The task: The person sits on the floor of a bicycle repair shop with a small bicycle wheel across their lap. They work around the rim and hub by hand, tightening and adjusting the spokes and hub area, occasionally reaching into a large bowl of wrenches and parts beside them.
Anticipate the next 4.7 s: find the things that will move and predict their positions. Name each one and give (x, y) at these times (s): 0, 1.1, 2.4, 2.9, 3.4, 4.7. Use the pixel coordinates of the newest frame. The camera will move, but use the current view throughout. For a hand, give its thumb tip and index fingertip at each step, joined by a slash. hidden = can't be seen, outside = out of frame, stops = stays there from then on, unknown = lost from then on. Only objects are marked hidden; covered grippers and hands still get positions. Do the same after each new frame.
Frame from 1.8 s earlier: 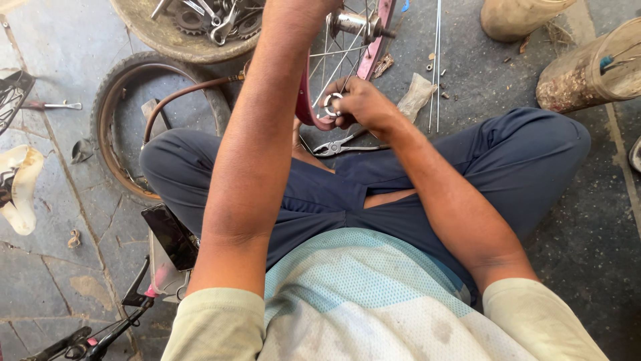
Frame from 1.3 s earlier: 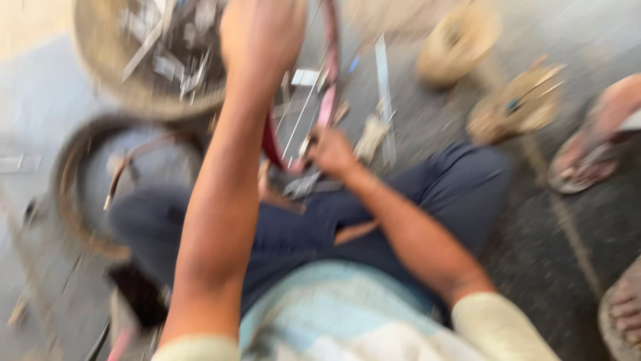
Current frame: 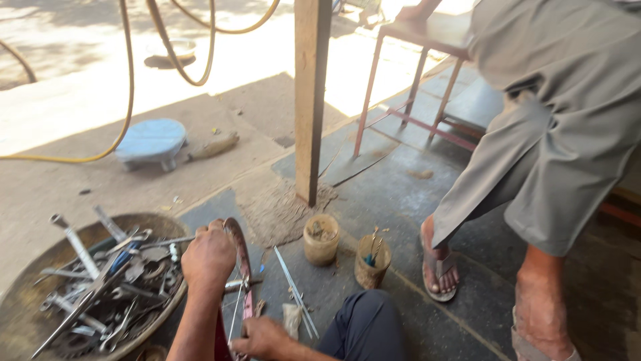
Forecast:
small pink spoked bicycle wheel: (235, 287) (234, 289) (211, 293) (201, 298) (203, 299) (224, 312)
round silver spoke key: hidden (238, 337) (221, 352) (228, 357) (230, 351) (238, 348)
left hand: (226, 234)/(219, 225) (225, 234)/(216, 226) (216, 306)/(164, 281) (212, 350)/(189, 339) (201, 354)/(212, 342) (205, 354)/(219, 346)
right hand: (235, 343)/(249, 335) (241, 331)/(230, 325) (226, 352)/(220, 340) (231, 353)/(226, 345) (240, 347)/(234, 337) (236, 346)/(246, 336)

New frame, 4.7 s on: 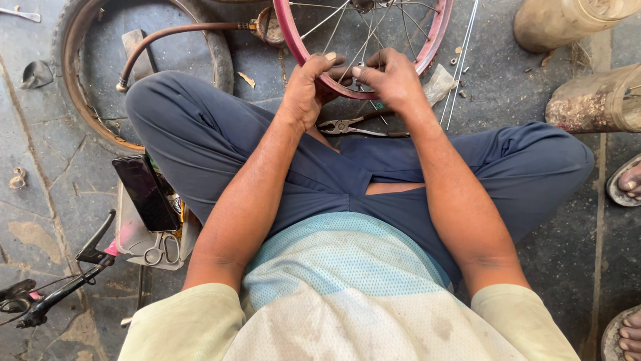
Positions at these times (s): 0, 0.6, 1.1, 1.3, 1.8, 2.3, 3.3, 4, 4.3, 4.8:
small pink spoked bicycle wheel: (365, 20) (360, 20) (363, 20) (363, 17) outside outside (380, 41) (377, 64) stops
round silver spoke key: (359, 74) (361, 74) (358, 68) (366, 48) (366, 48) hidden hidden (390, 73) (406, 67) (405, 63)
left hand: (327, 58)/(341, 57) (327, 62)/(339, 57) (326, 59)/(339, 57) (329, 56)/(340, 52) (325, 40)/(345, 27) (320, 35)/(341, 24) (329, 47)/(332, 30) (333, 47)/(337, 44) stops
right hand: (357, 71)/(371, 66) (369, 73)/(372, 65) (366, 66)/(365, 68) (382, 59)/(383, 61) (336, 107)/(336, 86) (341, 85)/(339, 63) (341, 117)/(340, 108) (394, 69)/(388, 58) (406, 62)/(401, 55) (409, 53)/(408, 56)

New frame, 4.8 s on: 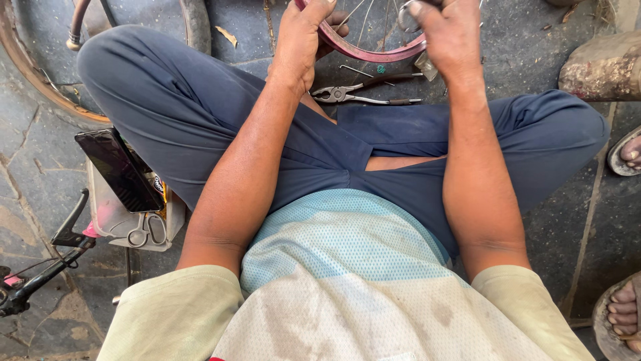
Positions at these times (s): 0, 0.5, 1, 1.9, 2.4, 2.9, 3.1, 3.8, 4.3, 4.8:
small pink spoked bicycle wheel: (376, 20) outside outside (400, 0) (403, 0) outside outside outside outside outside
round silver spoke key: (409, 16) (390, 24) (386, 29) (377, 44) (378, 40) (382, 41) (371, 48) (376, 43) (369, 39) (381, 38)
left hand: outside (341, 9)/(345, 15) (347, 11)/(351, 16) (351, 21)/(364, 26) (369, 35)/(353, 26) (361, 27)/(371, 37) (357, 24)/(371, 33) (359, 31)/(363, 28) (354, 33)/(356, 28) (362, 27)/(367, 28)
right hand: (414, 3)/(413, 7) (383, 19)/(378, 9) (401, 21)/(398, 10) (378, 34)/(394, 27) (381, 33)/(391, 26) (389, 38)/(391, 25) (377, 44)/(392, 33) (377, 48)/(392, 29) (366, 47)/(386, 33) (389, 35)/(395, 20)

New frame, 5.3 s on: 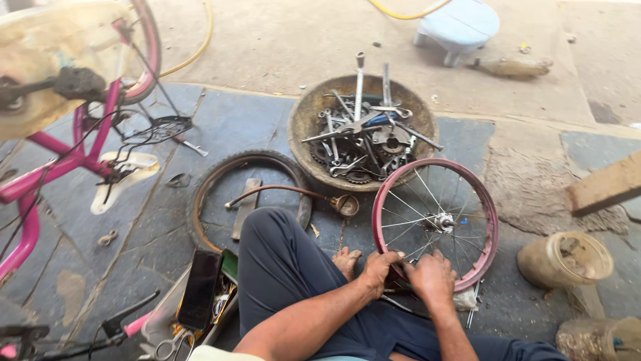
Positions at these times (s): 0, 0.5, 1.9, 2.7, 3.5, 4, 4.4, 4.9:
left hand: (402, 253)/(403, 252) (401, 249)/(404, 244) (401, 250)/(400, 251) (398, 251)/(397, 252) (402, 249)/(405, 255) (404, 252)/(405, 256) (408, 257)/(408, 258) (388, 225)/(377, 215)
right hand: (409, 267)/(425, 265) (404, 265)/(424, 262) (417, 260)/(441, 252) (401, 261)/(422, 255) (413, 263)/(426, 254) (416, 264)/(429, 264) stops

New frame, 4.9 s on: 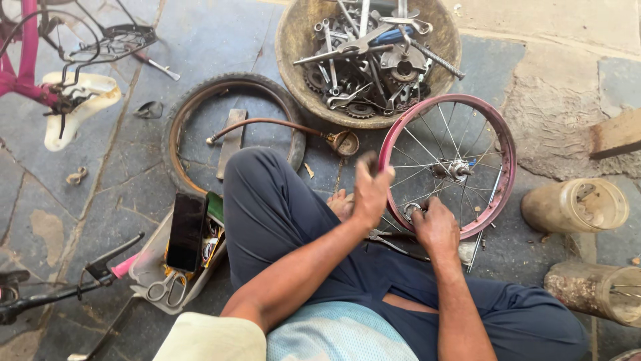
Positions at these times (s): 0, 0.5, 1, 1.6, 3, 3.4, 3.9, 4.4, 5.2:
small pink spoked bicycle wheel: (448, 167) (446, 172) (439, 185) (437, 181) (440, 169) (442, 167) (441, 168) stops
round silver spoke key: (413, 212) (408, 217) (402, 227) (401, 222) (405, 206) (406, 205) (405, 207) (405, 208) (406, 213)
short steel axle rod: (346, 14) (346, 14) (339, 20) (311, 28) (314, 51) stops
left hand: (391, 166)/(378, 154) (334, 10)/outside (326, 10)/outside (289, 22)/(280, 27) (389, 108)/(386, 97) (399, 204)/(398, 197) (399, 211)/(401, 199) (395, 212)/(395, 204) (406, 212)/(405, 200)
right hand: (416, 208)/(426, 207) (412, 212)/(420, 215) (405, 223)/(414, 224) (404, 219)/(413, 220) (408, 201)/(417, 203) (411, 204)/(419, 203) (411, 205)/(417, 204) (408, 204)/(414, 206) (411, 213)/(431, 211)

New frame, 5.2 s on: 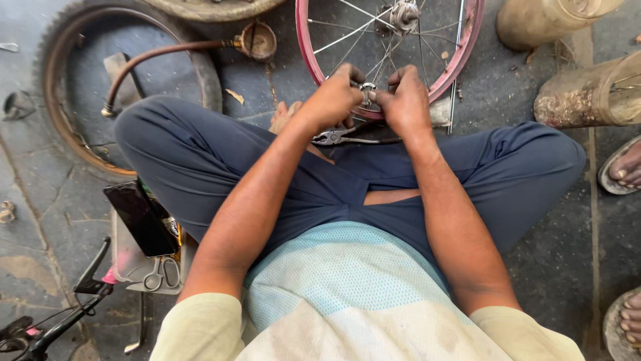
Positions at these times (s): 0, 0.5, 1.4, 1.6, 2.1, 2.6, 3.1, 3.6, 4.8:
small pink spoked bicycle wheel: (391, 25) (399, 37) (393, 16) (393, 16) (395, 22) stops
round silver spoke key: (368, 94) (376, 99) (376, 84) (376, 85) (376, 89) (376, 93) (378, 93) (392, 87) (396, 88)
left hand: (365, 95)/(362, 80) (377, 78)/(370, 67) (377, 79)/(370, 68) (378, 82)/(372, 70) (381, 82)/(370, 67) (382, 77)/(369, 62) (382, 76)/(372, 66) stops
right hand: (373, 92)/(395, 80) (381, 95)/(387, 88) (372, 82)/(376, 84) (375, 84)/(378, 87) (375, 77)/(384, 72) (370, 112)/(384, 78) (366, 116)/(377, 93) (390, 83)/(398, 83) (397, 82)/(391, 68)

